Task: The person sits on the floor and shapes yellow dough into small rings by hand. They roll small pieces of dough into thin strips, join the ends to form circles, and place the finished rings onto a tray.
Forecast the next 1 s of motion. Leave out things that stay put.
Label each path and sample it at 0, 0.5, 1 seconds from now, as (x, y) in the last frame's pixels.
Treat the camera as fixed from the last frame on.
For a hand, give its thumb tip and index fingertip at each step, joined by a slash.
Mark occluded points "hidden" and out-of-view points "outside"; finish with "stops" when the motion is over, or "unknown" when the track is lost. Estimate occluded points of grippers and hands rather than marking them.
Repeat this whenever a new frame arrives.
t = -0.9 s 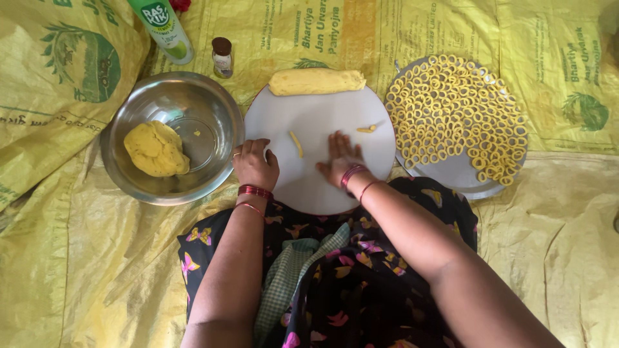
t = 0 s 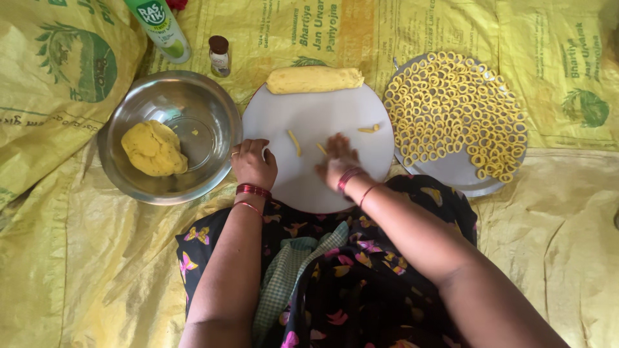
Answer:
thin yellow dough strip: (324, 152) (337, 142) (327, 154)
right hand: (317, 168)/(333, 138) (322, 159)/(344, 130) (333, 159)/(345, 128)

